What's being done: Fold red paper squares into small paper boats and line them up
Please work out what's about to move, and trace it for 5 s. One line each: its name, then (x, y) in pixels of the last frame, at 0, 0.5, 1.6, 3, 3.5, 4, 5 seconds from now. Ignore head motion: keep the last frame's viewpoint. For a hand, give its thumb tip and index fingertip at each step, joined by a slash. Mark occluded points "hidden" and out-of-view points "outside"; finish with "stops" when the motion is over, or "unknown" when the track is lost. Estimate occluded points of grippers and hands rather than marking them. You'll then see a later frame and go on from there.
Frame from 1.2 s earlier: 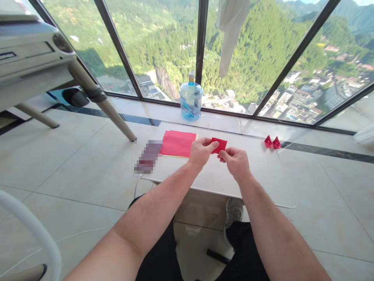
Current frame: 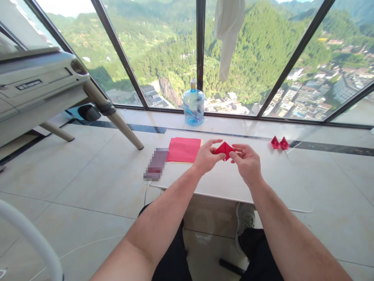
left hand: (227, 156)/(223, 142) (227, 159)/(230, 149) (225, 157)/(227, 154) (221, 155)/(226, 151) (224, 156)/(224, 153) (226, 157)/(226, 154) (226, 153)/(221, 144)
right hand: (230, 152)/(232, 148) (231, 154)/(234, 154) (232, 156)/(229, 154) (233, 158)/(228, 152) (233, 156)/(232, 154) (231, 156)/(228, 155) (232, 153)/(232, 148)

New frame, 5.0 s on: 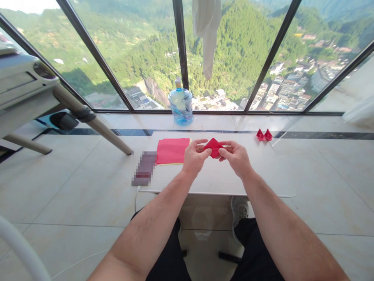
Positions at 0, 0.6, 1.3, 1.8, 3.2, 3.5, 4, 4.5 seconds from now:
left hand: (213, 150)/(207, 141) (216, 152)/(213, 151) (215, 149)/(211, 151) (212, 147)/(210, 150) (213, 148)/(211, 152) (215, 150)/(212, 152) (206, 147)/(205, 150) (211, 150)/(209, 144)
right hand: (218, 149)/(218, 144) (216, 151)/(217, 151) (216, 149)/(218, 151) (215, 151)/(216, 152) (214, 152)/(217, 157) (215, 151)/(217, 156) (211, 149)/(210, 153) (218, 152)/(214, 155)

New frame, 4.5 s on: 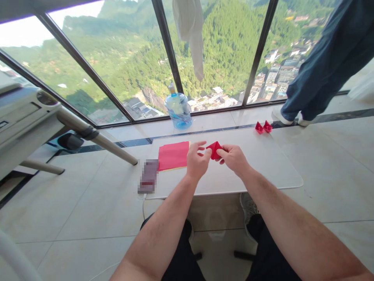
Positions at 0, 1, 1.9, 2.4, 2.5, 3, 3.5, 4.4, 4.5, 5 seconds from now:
left hand: (209, 150)/(208, 144) (210, 154)/(208, 151) (213, 151)/(209, 148) (213, 154)/(210, 152) (213, 153)/(210, 152) (213, 154)/(210, 153) (213, 153)/(211, 156) (213, 152)/(213, 147) (211, 152)/(212, 147) (209, 146)/(209, 150)
right hand: (217, 151)/(214, 154) (215, 153)/(212, 151) (216, 151)/(214, 149) (215, 154)/(213, 152) (214, 153)/(213, 153) (214, 153)/(213, 154) (213, 154)/(213, 155) (216, 149)/(219, 154) (217, 147)/(219, 153) (215, 151)/(213, 146)

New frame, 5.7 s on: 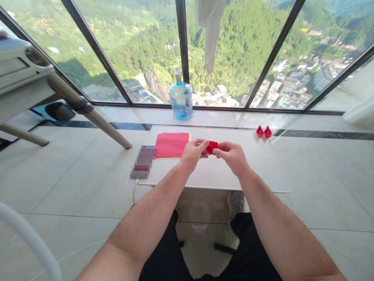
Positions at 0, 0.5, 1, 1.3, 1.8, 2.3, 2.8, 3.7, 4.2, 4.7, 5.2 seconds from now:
left hand: (211, 139)/(208, 144) (212, 143)/(212, 139) (215, 147)/(212, 145) (217, 150)/(211, 147) (217, 150)/(215, 148) (219, 148)/(217, 149) (217, 149)/(217, 150) (219, 152)/(215, 154) (211, 144)/(208, 145) (221, 154)/(216, 145) (213, 153)/(214, 146)

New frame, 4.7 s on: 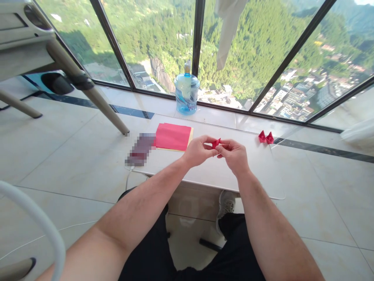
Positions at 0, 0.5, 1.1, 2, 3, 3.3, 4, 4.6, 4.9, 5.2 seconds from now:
folded red paper: (216, 144) (214, 146) (213, 147) (214, 147) (215, 146) (216, 148) (216, 148) (213, 152) stops
left hand: (222, 152)/(218, 143) (213, 151)/(215, 143) (211, 148)/(215, 143) (213, 149)/(216, 142) (212, 145)/(216, 144) (216, 148)/(217, 145) (213, 147)/(216, 146) (211, 150)/(214, 151) stops
right hand: (215, 146)/(217, 143) (215, 147)/(214, 143) (215, 146)/(215, 145) (218, 148)/(214, 145) (215, 145)/(215, 146) (215, 146)/(216, 148) (215, 147)/(216, 150) (214, 152)/(212, 154) stops

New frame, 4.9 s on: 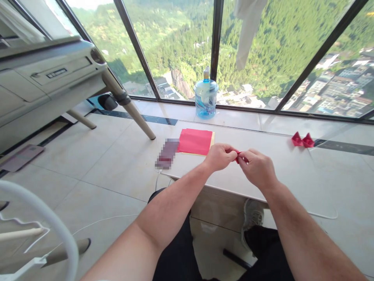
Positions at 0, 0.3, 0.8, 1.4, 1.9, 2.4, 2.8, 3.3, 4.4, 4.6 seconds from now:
left hand: (235, 154)/(240, 155) (235, 153)/(240, 154) (235, 155)/(241, 153) (236, 154)/(240, 153) (237, 154)/(240, 150) (238, 154)/(243, 151) (238, 152)/(242, 150) (241, 155)/(240, 149) (236, 153)/(238, 149) (242, 149)/(238, 147)
right hand: (240, 156)/(238, 159) (239, 156)/(237, 158) (241, 155)/(237, 157) (240, 155)/(238, 158) (241, 154)/(239, 155) (242, 154)/(239, 157) (242, 153)/(241, 156) (242, 155)/(241, 152) (245, 155)/(244, 154) (244, 157)/(243, 156)

